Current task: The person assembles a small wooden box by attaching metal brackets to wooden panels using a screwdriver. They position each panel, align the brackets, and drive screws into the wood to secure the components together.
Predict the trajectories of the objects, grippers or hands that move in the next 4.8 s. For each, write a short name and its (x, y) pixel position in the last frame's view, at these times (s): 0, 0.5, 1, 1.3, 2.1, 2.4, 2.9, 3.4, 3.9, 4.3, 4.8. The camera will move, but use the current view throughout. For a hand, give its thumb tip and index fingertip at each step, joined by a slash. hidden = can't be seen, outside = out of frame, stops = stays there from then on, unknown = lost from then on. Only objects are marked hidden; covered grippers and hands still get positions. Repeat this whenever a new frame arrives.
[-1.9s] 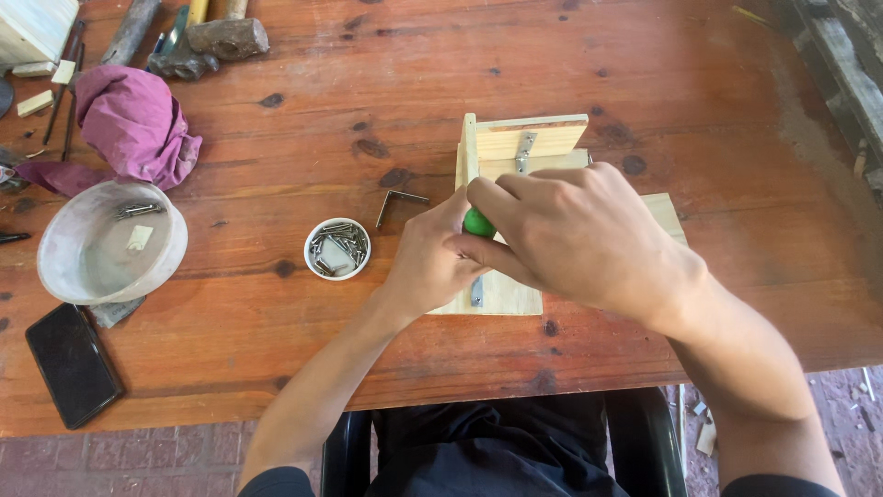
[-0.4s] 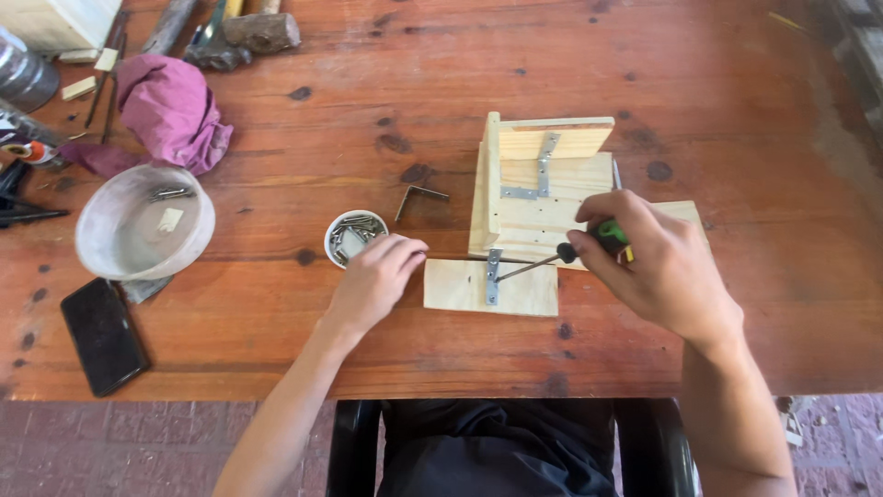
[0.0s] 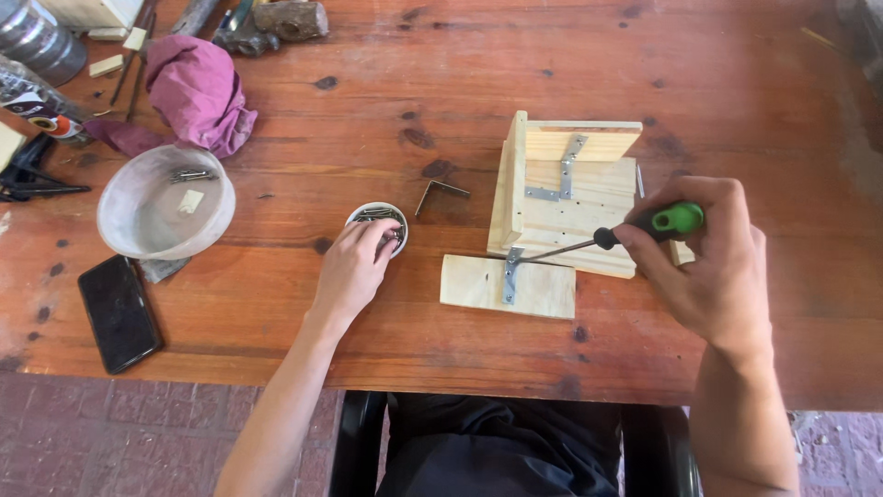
green and black screwdriver: (607, 237) (562, 254) (564, 246) (558, 246) (548, 250) (544, 251) (544, 253) (558, 236) (554, 258) (539, 265) (529, 246)
left hand: (393, 243)/(396, 229) (524, 280)/(530, 263) (544, 281)/(537, 250) (538, 277)/(540, 253) (531, 271)/(539, 267) (532, 269)/(525, 271) (533, 278)/(515, 268) (541, 278)/(538, 276) (535, 285)/(524, 264) (544, 282)/(553, 267) (541, 276)/(517, 256)
right hand: (621, 232)/(665, 198) (548, 259)/(564, 233) (529, 258)/(568, 225) (514, 263)/(566, 227) (507, 234)/(573, 245) (523, 227)/(566, 240) (506, 255)/(550, 230) (530, 269)/(528, 248) (524, 292)/(553, 239) (548, 270)/(527, 251) (534, 268)/(550, 222)

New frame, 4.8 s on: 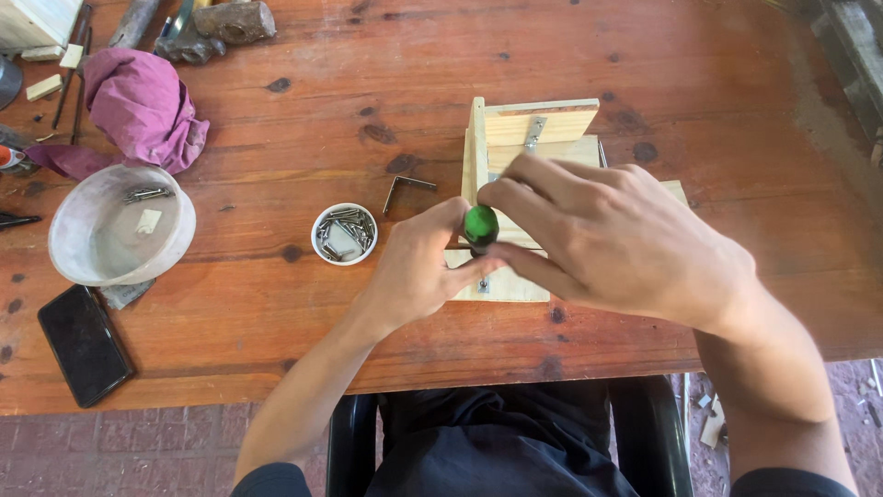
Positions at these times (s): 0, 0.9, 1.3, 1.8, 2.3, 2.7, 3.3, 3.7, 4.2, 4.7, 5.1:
green and black screwdriver: (480, 232) (519, 242) (502, 254) (494, 254) (505, 256) (549, 238) (558, 242) (603, 241) (575, 244) (548, 244) (542, 245)
metal L-bracket: (484, 280) (484, 280) (484, 280) (484, 280) (484, 280) (484, 280) (484, 280) (484, 280) (484, 280) (476, 260) (409, 199)
left hand: (504, 260)/(478, 243) (529, 278)/(498, 242) (506, 270)/(504, 245) (511, 267)/(509, 244) (489, 270)/(491, 254) (490, 286)/(483, 263) (481, 280)/(473, 273) (354, 239)/(360, 231) (451, 245)/(447, 237) (471, 251)/(463, 244) (410, 205)/(411, 197)
right hand: (486, 254)/(499, 206) (474, 253)/(521, 225) (480, 285)/(472, 233) (474, 289)/(468, 239) (467, 275)/(482, 219) (540, 228)/(540, 200) (567, 227)/(574, 201) (645, 214)/(649, 197) (605, 214)/(604, 203) (574, 224)/(572, 209) (560, 227)/(559, 213)

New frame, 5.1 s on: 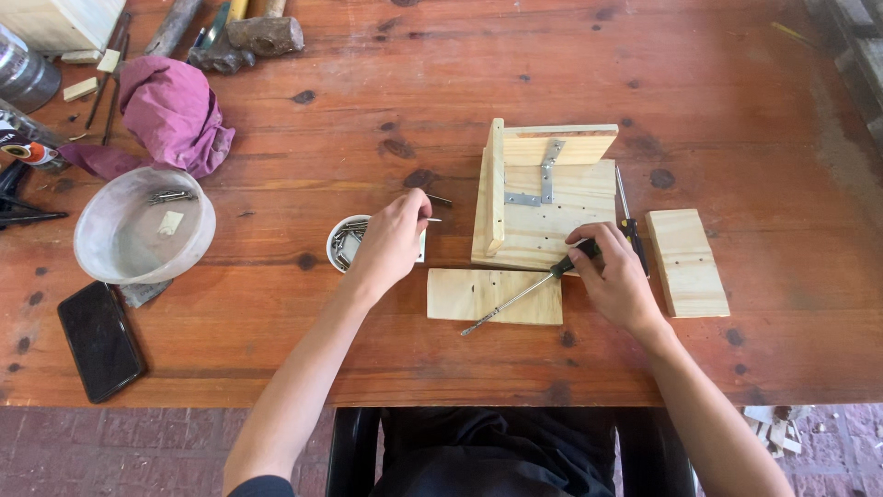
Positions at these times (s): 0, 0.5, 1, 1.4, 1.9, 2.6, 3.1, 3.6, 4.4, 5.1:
small wooden panel: (494, 297) (494, 297) (494, 297) (494, 297) (486, 330) (582, 323) (709, 248) (710, 259) stops
small wooden panel: (494, 186) (494, 186) (494, 186) (494, 186) (494, 186) (494, 186) (494, 186) (494, 186) (480, 240) (492, 303)
metal L-bracket: (428, 224) (433, 198) (424, 194) (410, 196) stops
metal L-bracket: (516, 199) (516, 199) (516, 199) (516, 199) (516, 199) (516, 199) (516, 199) (516, 199) (501, 219) (487, 296)
left hand: (426, 224)/(427, 216) (419, 207)/(414, 186) (409, 198)/(404, 193) (460, 237)/(450, 217) (443, 362)/(452, 296) (541, 349)/(554, 294) (548, 297)/(561, 280) (511, 252)/(515, 212) (533, 325)/(530, 288) (479, 336)/(486, 265)
right hand: (574, 253)/(573, 239) (566, 255)/(569, 241) (552, 281)/(553, 261) (548, 279)/(554, 258) (555, 292)/(555, 272) (581, 366)/(585, 296) (659, 274)/(717, 240) (571, 281)/(593, 246) (501, 258)/(493, 223) (508, 341)/(503, 273)

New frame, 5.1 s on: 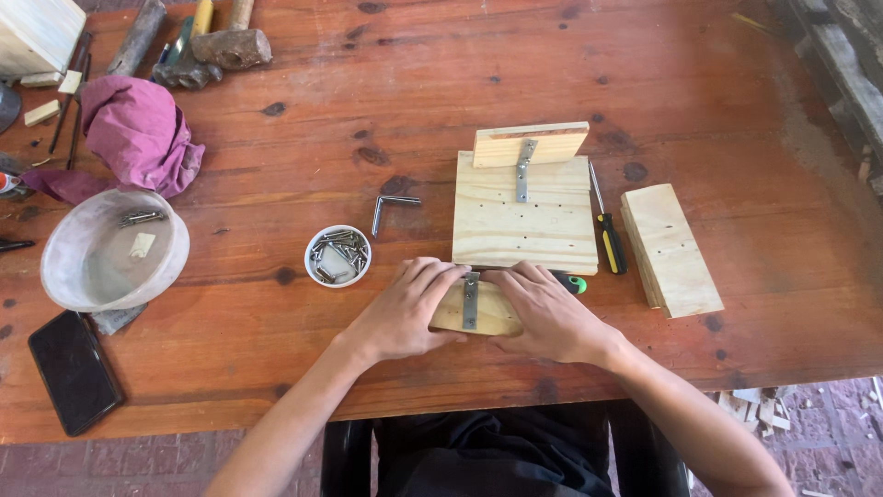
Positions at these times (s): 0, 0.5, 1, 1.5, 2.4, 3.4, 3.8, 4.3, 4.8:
green and black screwdriver: (560, 282) (527, 287) (564, 229) (589, 238) (498, 244) (486, 258) (475, 276) (490, 243) (501, 261)
left hand: (465, 341)/(467, 270) (458, 354)/(459, 291) (471, 335)/(462, 274) (476, 336)/(462, 269) (493, 270)/(489, 275) (495, 275)/(478, 271) (504, 291)/(474, 263) (492, 277)/(465, 256) (503, 281)/(479, 261)
right hand: (494, 344)/(485, 276) (563, 306)/(565, 280) (597, 231)/(610, 201) (627, 214)/(647, 201) (451, 243)/(535, 246) (473, 260)/(498, 248) (472, 293)/(452, 256) (462, 257)/(522, 232) (460, 291)/(515, 240)

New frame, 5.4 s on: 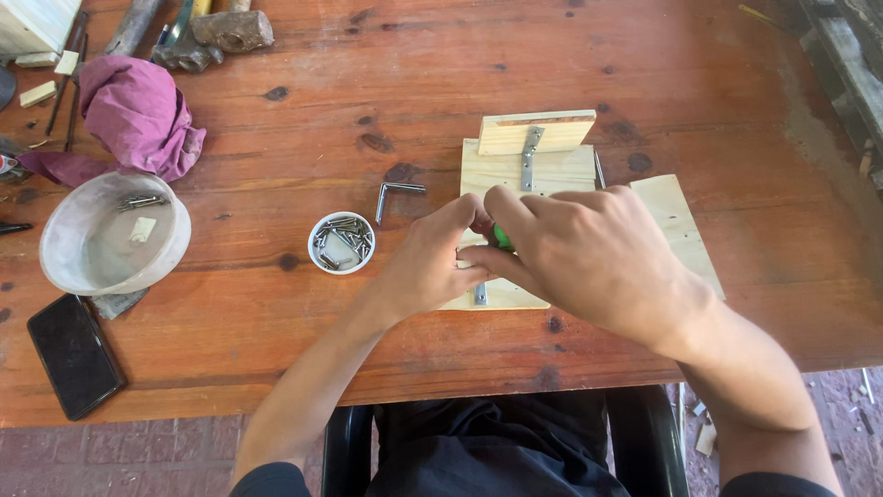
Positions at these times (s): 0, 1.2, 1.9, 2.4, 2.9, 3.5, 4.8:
green and black screwdriver: (499, 239) (541, 243) (571, 244) (516, 246) (514, 249) (512, 259) (512, 274)
left hand: (503, 265)/(483, 236) (474, 273)/(474, 265) (364, 242)/(354, 237) (483, 270)/(489, 253) (500, 277)/(504, 255) (503, 281)/(505, 275) (513, 289)/(517, 264)
right hand: (468, 265)/(515, 217) (545, 237)/(560, 220) (588, 223)/(607, 198) (504, 232)/(523, 223) (497, 240)/(516, 230) (466, 265)/(526, 257) (520, 305)/(485, 246)

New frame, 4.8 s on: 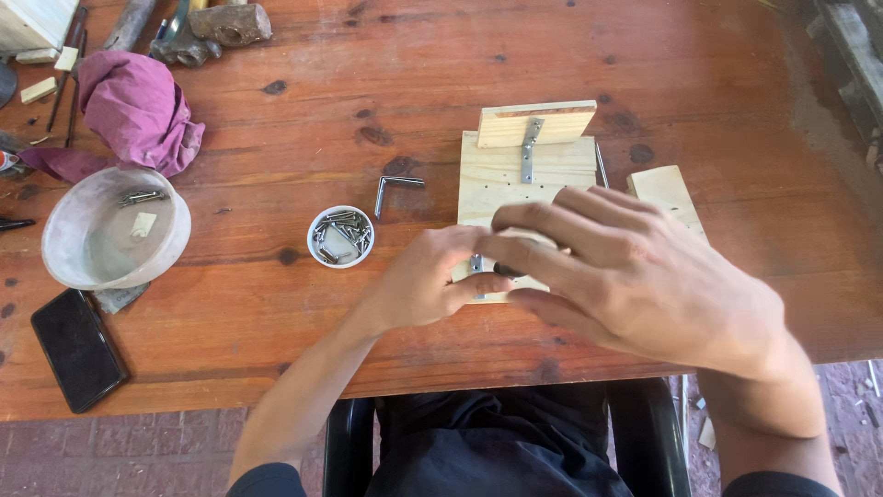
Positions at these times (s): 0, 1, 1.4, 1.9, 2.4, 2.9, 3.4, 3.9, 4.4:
green and black screwdriver: (506, 268) (492, 258) (518, 251) (501, 258) (485, 254) (593, 233) (563, 241) (567, 236) (574, 236)
left hand: (510, 283)/(515, 258) (482, 254)/(496, 250) (506, 281)/(507, 252) (511, 293)/(497, 253) (505, 279)/(482, 249) (475, 295)/(486, 281) (482, 286)/(474, 283) (369, 235)/(363, 228) (487, 262)/(476, 239)
right hand: (515, 299)/(479, 239) (500, 276)/(467, 229) (486, 251)/(513, 232) (469, 262)/(505, 235) (458, 267)/(491, 236) (609, 227)/(611, 198) (562, 240)/(570, 219) (569, 232)/(577, 203) (572, 234)/(582, 208)

